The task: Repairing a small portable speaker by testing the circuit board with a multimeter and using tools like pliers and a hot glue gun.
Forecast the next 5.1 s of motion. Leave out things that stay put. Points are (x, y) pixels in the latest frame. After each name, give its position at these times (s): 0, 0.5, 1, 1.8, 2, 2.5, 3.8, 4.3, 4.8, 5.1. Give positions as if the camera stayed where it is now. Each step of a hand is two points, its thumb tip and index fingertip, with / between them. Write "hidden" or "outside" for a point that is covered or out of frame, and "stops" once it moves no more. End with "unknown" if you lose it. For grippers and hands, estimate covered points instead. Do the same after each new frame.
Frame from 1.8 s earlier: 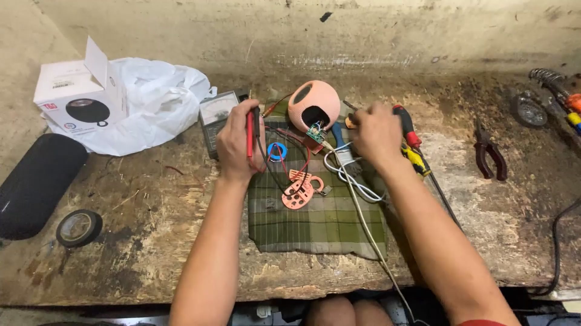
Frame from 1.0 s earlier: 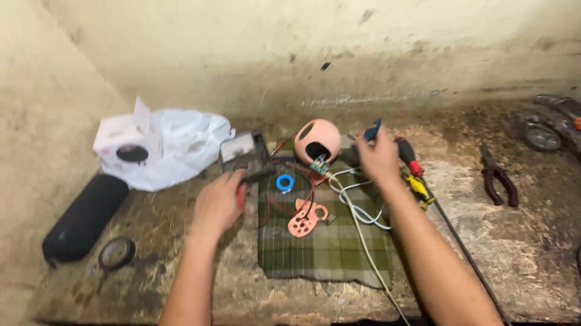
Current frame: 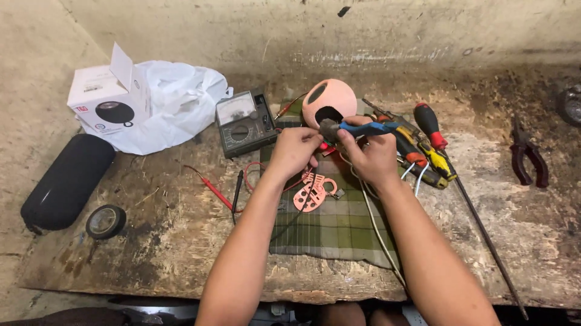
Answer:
red multimeter probe: (214, 191) (214, 191) (214, 191) (214, 191) (214, 191) (214, 191) (374, 119) (380, 141) (363, 143) (358, 145)
blue-handled brush: (359, 129) (366, 124) (377, 120) (369, 109) stops
left hand: (320, 139)/(325, 138) (319, 137)/(324, 134) (320, 135)/(322, 132) (317, 141)/(322, 136) (318, 140)/(322, 135) (313, 134)/(319, 129) (364, 125)/(354, 119) (331, 133)/(325, 139) (322, 137)/(324, 135) (323, 136)/(325, 133)
right hand: (343, 131)/(347, 122) (346, 123)/(349, 112) (356, 123)/(358, 114) (357, 126)/(358, 123) (349, 136)/(347, 131) (380, 122)/(382, 115) (384, 105)/(366, 107) (375, 130)/(374, 122) (364, 146)/(358, 141) (362, 147)/(355, 142)

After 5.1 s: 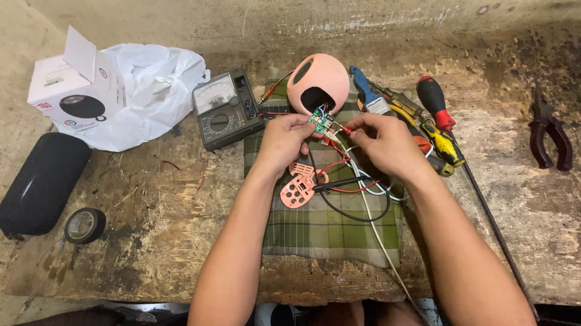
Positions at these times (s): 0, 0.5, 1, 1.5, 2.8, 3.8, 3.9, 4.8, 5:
red multimeter probe: (350, 133) (345, 128) (343, 125) (342, 125) hidden (392, 111) (381, 110) (383, 106) (402, 113)
right hand: (355, 136)/(348, 130) (348, 131)/(341, 121) (346, 127)/(340, 118) (346, 125)/(337, 117) (387, 111)/(380, 101) (369, 103)/(367, 96) (357, 107)/(356, 96) (356, 101)/(356, 91) (386, 104)/(376, 89)

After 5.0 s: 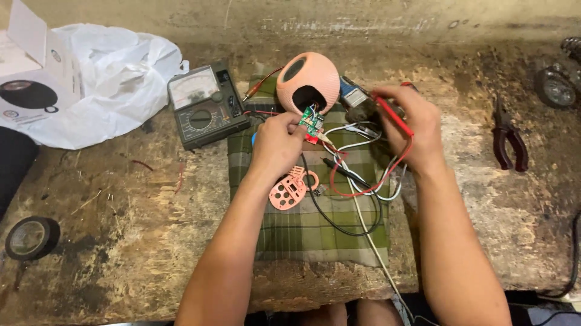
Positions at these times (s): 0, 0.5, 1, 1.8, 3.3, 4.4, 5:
red multimeter probe: (393, 115) (375, 139) (375, 139) (375, 139) hidden hidden hidden
black and orange soldering iron: (397, 137) (397, 137) (388, 128) (413, 92) (321, 106) (324, 107) (328, 106)
right hand: (380, 105)/(372, 89) (420, 122)/(426, 112) (388, 150)/(399, 125) (396, 94)/(423, 84) (342, 114)/(356, 87) (340, 115)/(353, 95) (345, 113)/(358, 91)

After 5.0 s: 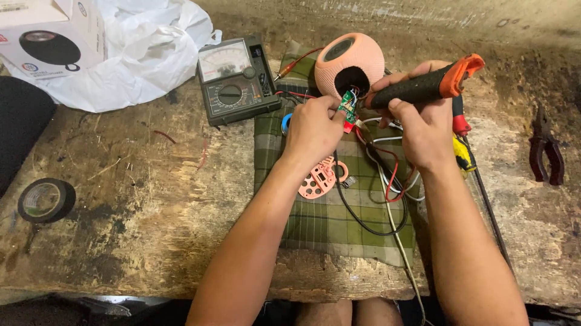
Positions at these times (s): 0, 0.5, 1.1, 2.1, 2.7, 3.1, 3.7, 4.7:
black and orange soldering iron: (420, 88) (424, 87) (431, 98) (430, 100) (431, 103) (436, 100) (427, 97) (426, 99)
left hand: (341, 113)/(343, 116) (342, 112)/(342, 109) (346, 112)/(349, 98) stops
right hand: (395, 104)/(417, 80) (383, 97)/(410, 72) (376, 104)/(403, 80) (376, 106)/(399, 90) (382, 105)/(404, 91) (380, 101)/(401, 90) stops

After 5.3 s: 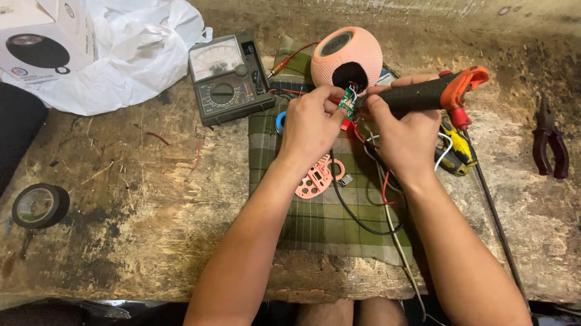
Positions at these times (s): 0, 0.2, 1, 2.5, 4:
black and orange soldering iron: (423, 94) (426, 98) (441, 85) (432, 77) (433, 78)
left hand: (340, 111)/(343, 95) (340, 109)/(344, 94) (332, 102)/(343, 87) stops
right hand: (376, 96)/(395, 85) (375, 97)/(398, 85) (414, 74)/(413, 79) (395, 74)/(407, 72) (393, 75)/(408, 78)

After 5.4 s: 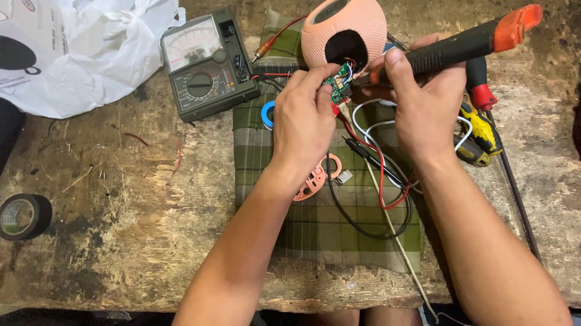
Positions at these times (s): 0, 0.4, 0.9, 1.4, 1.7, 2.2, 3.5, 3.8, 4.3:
left hand: (323, 88)/(336, 66) (324, 87)/(337, 66) (324, 88)/(337, 66) (325, 87)/(338, 67) (325, 88)/(338, 68) (325, 88)/(337, 66) (327, 88)/(338, 65) (325, 95)/(338, 66) (335, 115)/(340, 66)

